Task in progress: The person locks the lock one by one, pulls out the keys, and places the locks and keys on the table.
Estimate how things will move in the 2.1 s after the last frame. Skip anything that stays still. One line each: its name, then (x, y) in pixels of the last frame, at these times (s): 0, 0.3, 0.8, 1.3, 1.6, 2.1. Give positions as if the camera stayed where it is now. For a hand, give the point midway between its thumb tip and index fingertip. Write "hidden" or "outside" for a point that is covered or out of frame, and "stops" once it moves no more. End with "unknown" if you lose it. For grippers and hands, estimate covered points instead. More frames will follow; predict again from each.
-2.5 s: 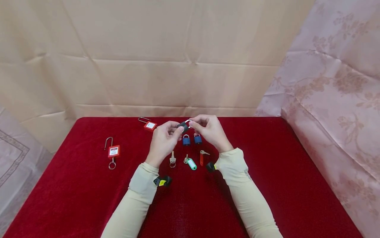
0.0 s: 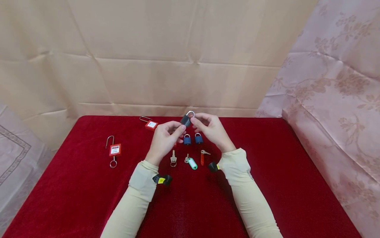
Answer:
black padlock: (186, 120) (187, 120) (187, 120) (189, 120) (189, 120) (196, 114)
right hand: (191, 119) (190, 122) (190, 122) (191, 120) (191, 120) (197, 115)

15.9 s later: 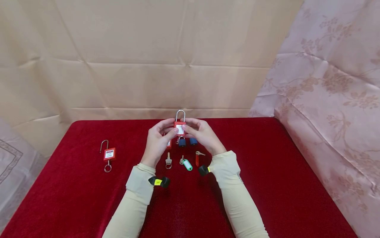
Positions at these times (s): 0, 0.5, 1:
red padlock with white label: (180, 128) (180, 129) (185, 122)
left hand: (177, 124) (177, 124) (182, 130)
right hand: (182, 124) (182, 124) (187, 118)

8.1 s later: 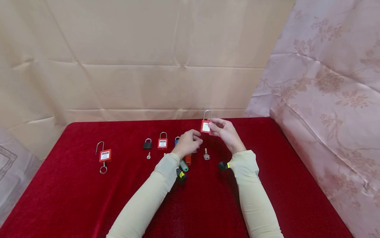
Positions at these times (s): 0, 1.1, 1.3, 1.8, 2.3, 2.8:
red padlock with white label: (206, 126) (203, 133) (204, 135) stops
right hand: (208, 122) (207, 130) (207, 133) (207, 135) (207, 136) (207, 132)

